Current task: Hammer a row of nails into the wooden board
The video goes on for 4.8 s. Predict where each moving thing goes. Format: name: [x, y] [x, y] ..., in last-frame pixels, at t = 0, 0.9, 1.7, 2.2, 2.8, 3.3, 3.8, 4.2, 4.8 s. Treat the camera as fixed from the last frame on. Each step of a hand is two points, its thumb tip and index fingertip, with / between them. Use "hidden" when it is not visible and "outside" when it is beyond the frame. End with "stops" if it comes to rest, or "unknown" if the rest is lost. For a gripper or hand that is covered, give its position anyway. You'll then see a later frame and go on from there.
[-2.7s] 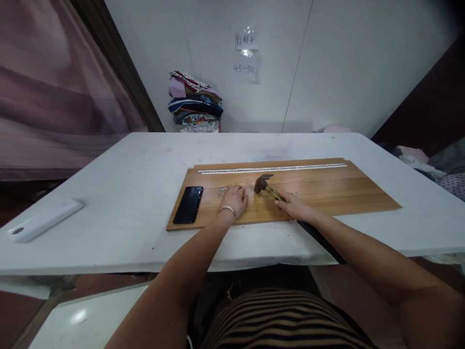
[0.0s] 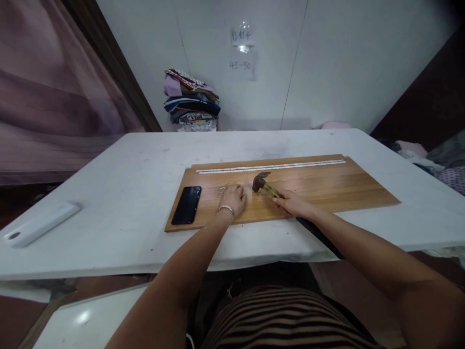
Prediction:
left hand: [243, 194]/[244, 193] [244, 194]/[245, 192] [243, 194]/[244, 192] [243, 195]/[244, 192] [243, 194]/[244, 193] [243, 195]/[244, 192] [235, 193]/[240, 190] [213, 190]/[216, 186] [225, 190]/[227, 193]
right hand: [271, 200]/[266, 197] [274, 197]/[270, 195] [272, 201]/[267, 198] [272, 201]/[268, 198] [271, 201]/[268, 198] [273, 202]/[267, 197] [272, 203]/[269, 200] [272, 204]/[275, 204] [274, 202]/[279, 203]

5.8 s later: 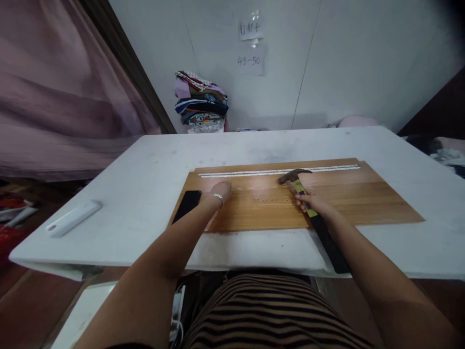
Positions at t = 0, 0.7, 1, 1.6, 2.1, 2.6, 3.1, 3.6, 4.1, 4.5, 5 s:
claw hammer with yellow and black handle: [310, 210] [308, 213] [277, 211] [216, 206] [225, 216] stops
left hand: [227, 191]/[229, 191] [238, 188]/[241, 188] [265, 183]/[267, 186] [235, 179]/[234, 185] [243, 201]/[242, 203] [246, 204]/[242, 208] [245, 204]/[242, 210] [245, 203]/[243, 208] stops

